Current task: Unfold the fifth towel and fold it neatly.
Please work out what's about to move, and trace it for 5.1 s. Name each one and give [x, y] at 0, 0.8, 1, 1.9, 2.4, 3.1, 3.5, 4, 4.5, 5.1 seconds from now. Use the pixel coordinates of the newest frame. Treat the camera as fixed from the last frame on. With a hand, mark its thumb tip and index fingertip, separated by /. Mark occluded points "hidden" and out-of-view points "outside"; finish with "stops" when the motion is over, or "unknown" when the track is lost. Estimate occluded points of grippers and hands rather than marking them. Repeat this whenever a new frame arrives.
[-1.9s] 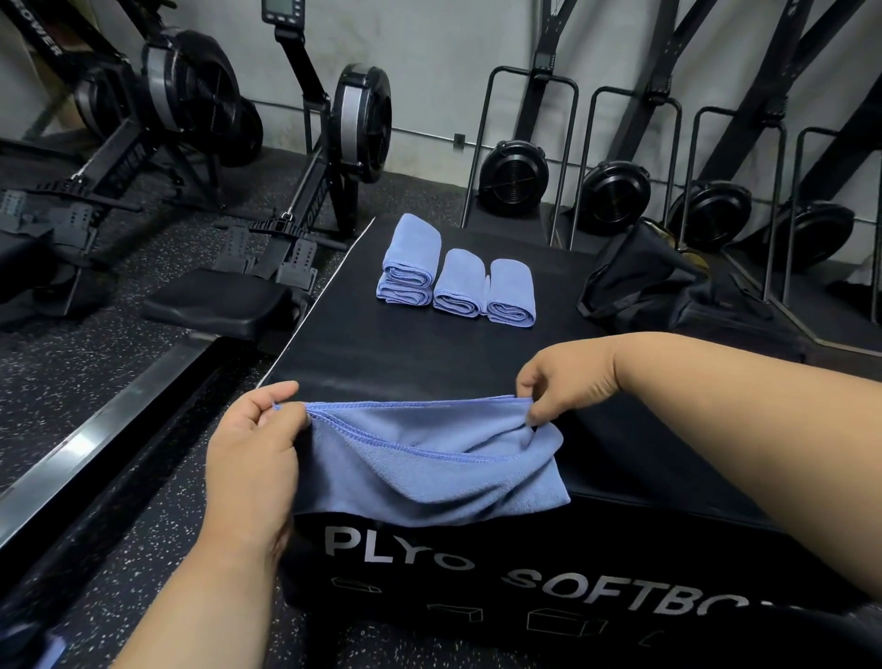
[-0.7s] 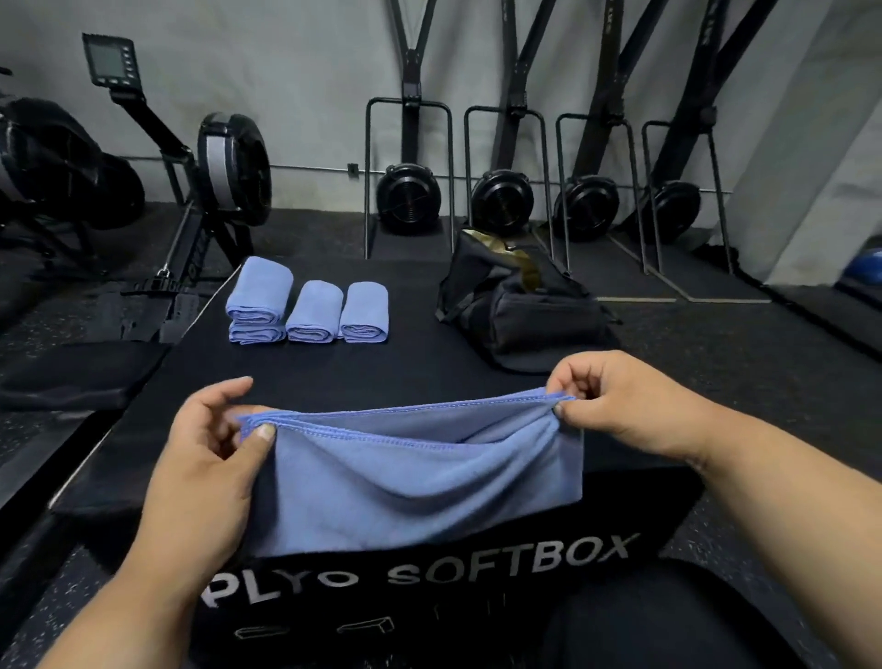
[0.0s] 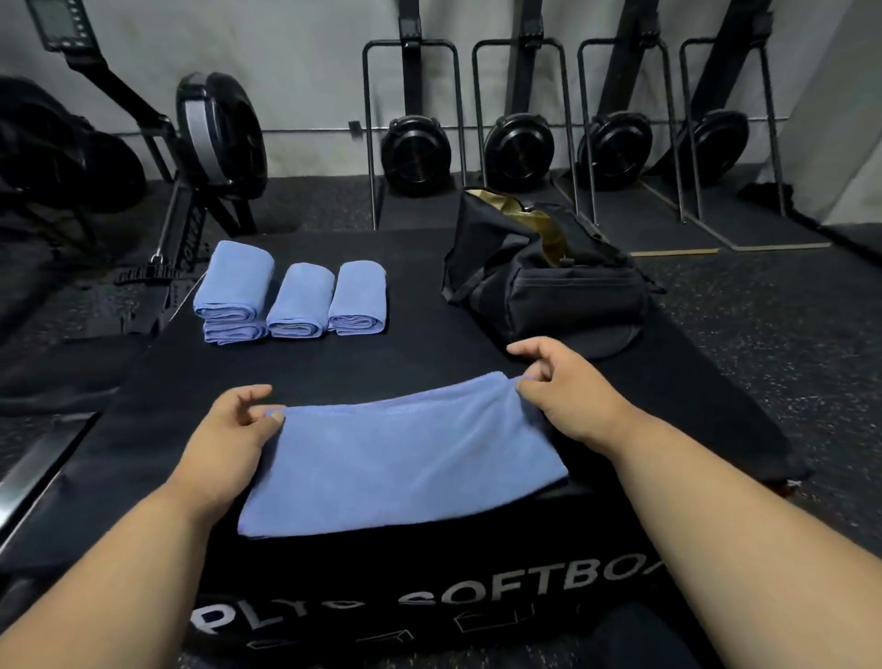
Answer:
blue microfiber towel: [400, 462] [389, 454] [382, 451] [392, 449] [386, 454] [390, 461] [386, 446] [378, 445] [378, 440] [371, 441]
left hand: [281, 419]/[276, 392] [271, 422]/[269, 426] [260, 425]/[261, 431] [261, 500]/[248, 526] [244, 506]/[248, 511] [250, 446]/[228, 448] [248, 419]/[249, 435] [281, 441]/[247, 414] [278, 452]/[240, 423] [265, 480]/[230, 498]
right hand: [524, 385]/[510, 352] [501, 363]/[496, 347] [491, 360]/[489, 347] [517, 436]/[522, 392] [518, 437]/[503, 408] [502, 397]/[510, 368] [500, 375]/[492, 362] [487, 385]/[472, 361] [485, 368]/[474, 337] [470, 393]/[492, 400]

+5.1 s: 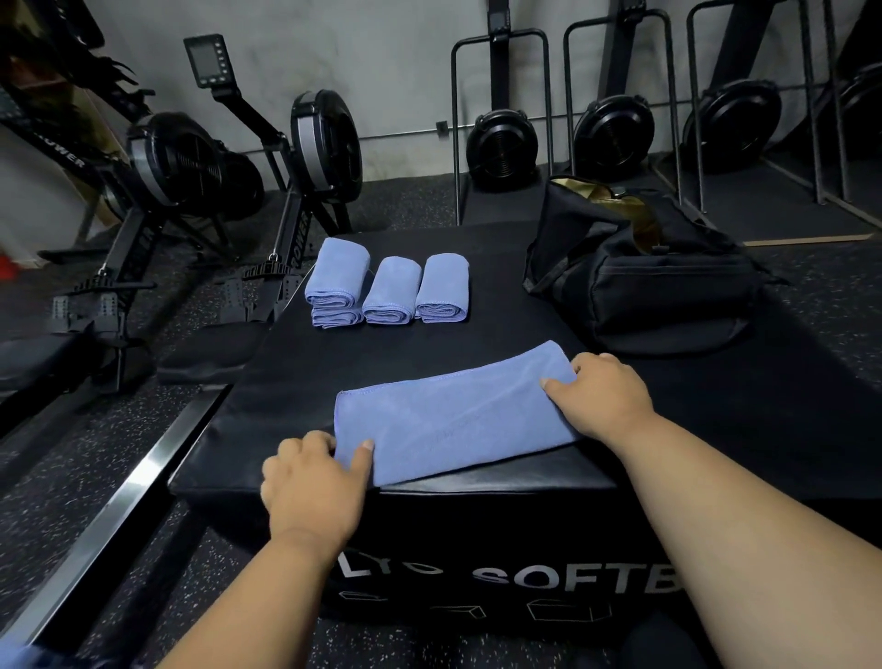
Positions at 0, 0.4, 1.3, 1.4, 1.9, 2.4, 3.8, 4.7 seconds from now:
blue microfiber towel: [452, 418] [458, 429] [457, 412] [457, 414] [456, 409] [454, 414] [453, 411] [475, 434]
left hand: [361, 443]/[333, 456] [361, 446]/[343, 449] [353, 380]/[339, 357] [363, 382]/[335, 354] [402, 431]/[378, 391] [397, 478]/[369, 414] [411, 506]/[422, 497] [389, 540]/[416, 485]
right hand: [548, 380]/[571, 388] [562, 395]/[553, 385] [564, 353]/[556, 322] [560, 351]/[559, 319] [500, 416]/[509, 367] [499, 451]/[507, 382] [454, 520]/[430, 454] [497, 494]/[462, 476]

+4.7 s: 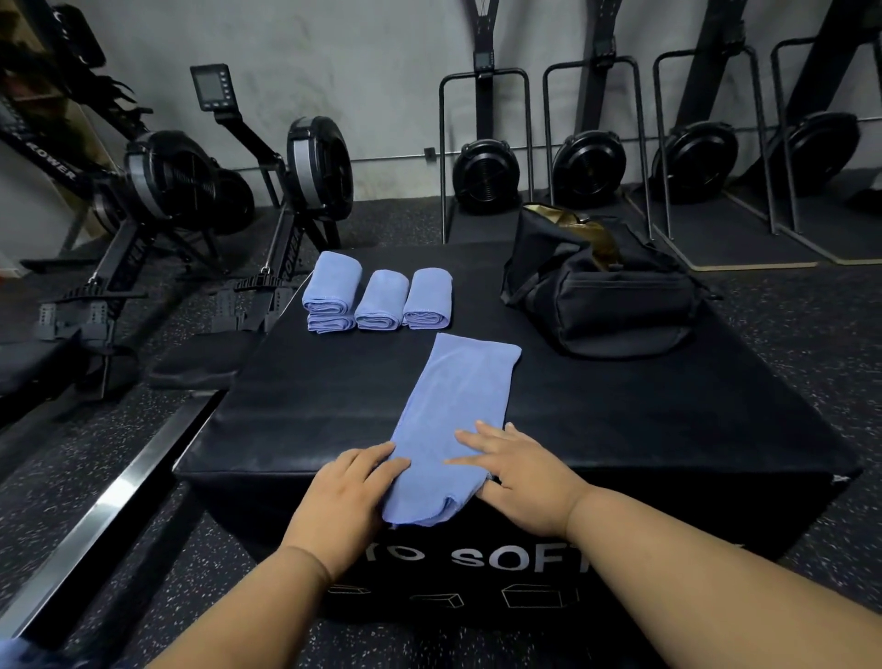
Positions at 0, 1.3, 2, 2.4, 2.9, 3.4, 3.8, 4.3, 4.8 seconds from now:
blue microfiber towel: [455, 421] [461, 383] [464, 414] [455, 387] [460, 410] [462, 414] [461, 414] [458, 383] [452, 378]
left hand: [378, 515]/[402, 467] [435, 341]/[449, 360] [431, 426]/[437, 431] [427, 390]/[422, 384] [422, 410]/[397, 380] [430, 433]/[397, 401] [418, 390]/[395, 374] [423, 342]/[421, 343] [423, 369]/[406, 357]
right hand: [473, 470]/[443, 456] [504, 355]/[497, 387] [493, 395]/[491, 415] [492, 368]/[487, 377] [498, 395]/[515, 356] [496, 430]/[506, 377] [499, 387]/[517, 404] [490, 349]/[495, 353] [483, 357]/[477, 336]

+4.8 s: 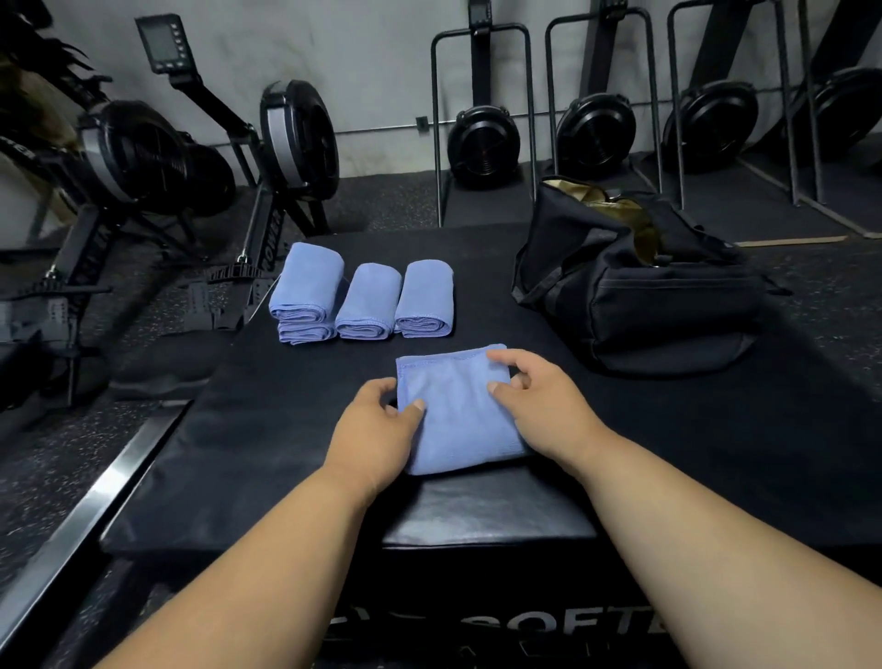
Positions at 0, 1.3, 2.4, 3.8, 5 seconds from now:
blue microfiber towel: [458, 410] [460, 492] [479, 545] [483, 542] [486, 531]
left hand: [421, 399]/[398, 381] [385, 483]/[384, 468] [459, 499]/[432, 488] [411, 456]/[432, 422] [367, 413]/[384, 401]
right hand: [497, 383]/[489, 355] [544, 512]/[504, 457] [567, 553]/[547, 555] [573, 566]/[567, 575] [587, 548]/[584, 557]

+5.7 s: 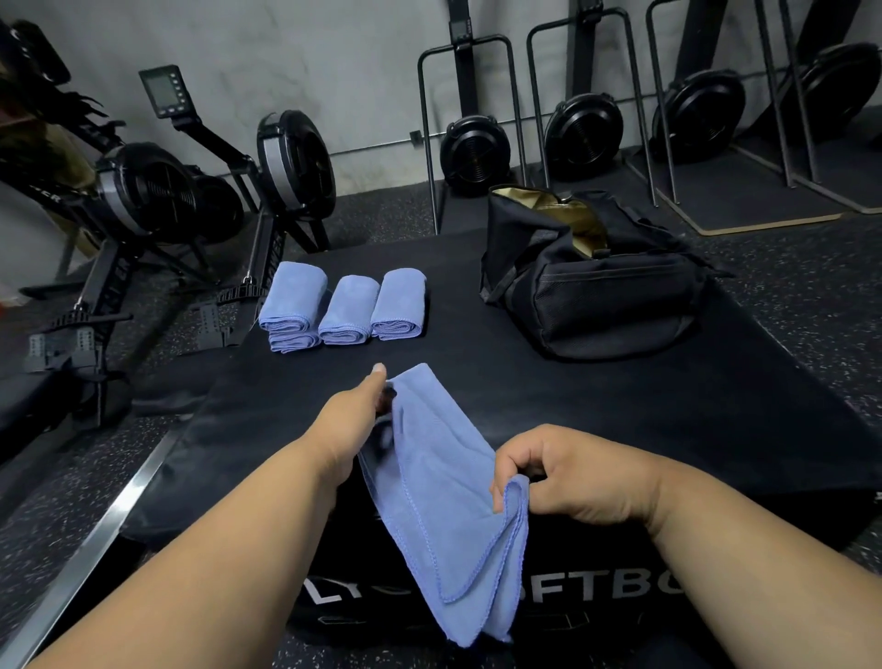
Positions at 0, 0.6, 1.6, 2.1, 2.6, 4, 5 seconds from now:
blue microfiber towel: [444, 503] [476, 436] [426, 430] [424, 432] [421, 433] [414, 431] [327, 436]
left hand: [389, 372]/[404, 407] [361, 407]/[353, 390] [302, 457]/[318, 426] [299, 465]/[316, 437] [305, 470]/[300, 468] [416, 489]/[395, 419] [278, 436]/[295, 436]
right hand: [514, 496]/[504, 504] [579, 382]/[570, 379] [517, 456]/[511, 442] [544, 456]/[521, 443] [551, 447]/[544, 441] [524, 417]/[549, 421] [355, 411]/[335, 398]

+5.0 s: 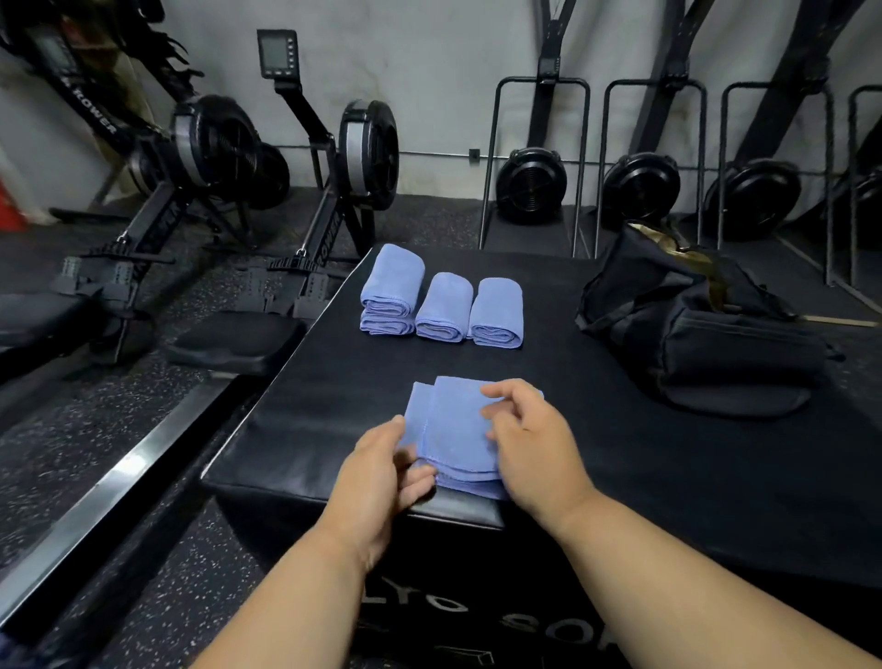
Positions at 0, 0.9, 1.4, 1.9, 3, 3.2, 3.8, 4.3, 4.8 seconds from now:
blue microfiber towel: [460, 432] [473, 434] [484, 434] [495, 429] [530, 428] [545, 427] [557, 448] [554, 449] [549, 446]
left hand: [405, 419]/[416, 424] [416, 466]/[426, 431] [429, 466]/[437, 430] [500, 461]/[456, 402] [524, 392]/[522, 400] [643, 414]/[619, 424] [650, 467]/[641, 496] [645, 478]/[633, 462] [615, 485]/[585, 438]
right hand: [502, 412]/[480, 394] [524, 486]/[505, 454] [532, 487]/[529, 469] [519, 463]/[544, 455] [585, 429]/[570, 450] [680, 390]/[650, 406] [654, 417]/[627, 392] [649, 406]/[649, 417] [629, 411]/[628, 405]

